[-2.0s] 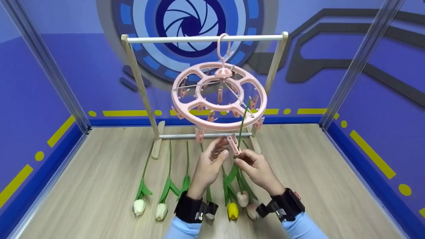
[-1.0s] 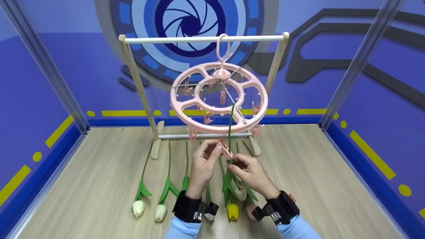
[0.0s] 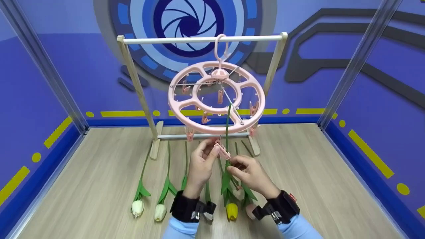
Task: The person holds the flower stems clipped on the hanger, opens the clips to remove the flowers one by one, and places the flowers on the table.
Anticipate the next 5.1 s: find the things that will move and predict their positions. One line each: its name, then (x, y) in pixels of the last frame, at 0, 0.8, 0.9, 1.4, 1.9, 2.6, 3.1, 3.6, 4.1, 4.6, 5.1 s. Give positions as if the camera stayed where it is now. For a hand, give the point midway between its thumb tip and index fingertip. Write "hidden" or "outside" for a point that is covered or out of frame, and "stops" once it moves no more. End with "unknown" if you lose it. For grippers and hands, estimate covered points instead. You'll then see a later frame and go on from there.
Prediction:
pale pink tulip: (227, 164) (227, 164) (227, 164) (228, 164) (229, 164) (232, 163) (236, 162) (239, 160) (249, 158) (257, 156) (270, 156)
right hand: (229, 169) (231, 169) (230, 169) (231, 170) (232, 170) (234, 170) (238, 169) (241, 168) (250, 164) (258, 161) (270, 161)

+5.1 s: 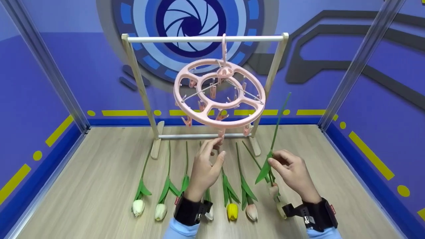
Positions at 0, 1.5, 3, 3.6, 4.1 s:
pale pink tulip: (270, 156) (296, 162) (285, 169) (280, 173) (278, 174)
left hand: (226, 147) (226, 149) (236, 159) stops
right hand: (270, 161) (295, 168) (286, 174) (282, 178) (282, 179)

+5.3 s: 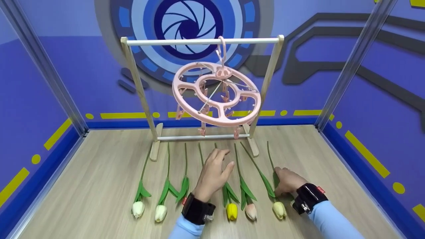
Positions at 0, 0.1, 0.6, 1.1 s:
left hand: (234, 158) (234, 158) (232, 159) (216, 167)
right hand: (278, 185) (277, 185) (278, 190) (268, 187)

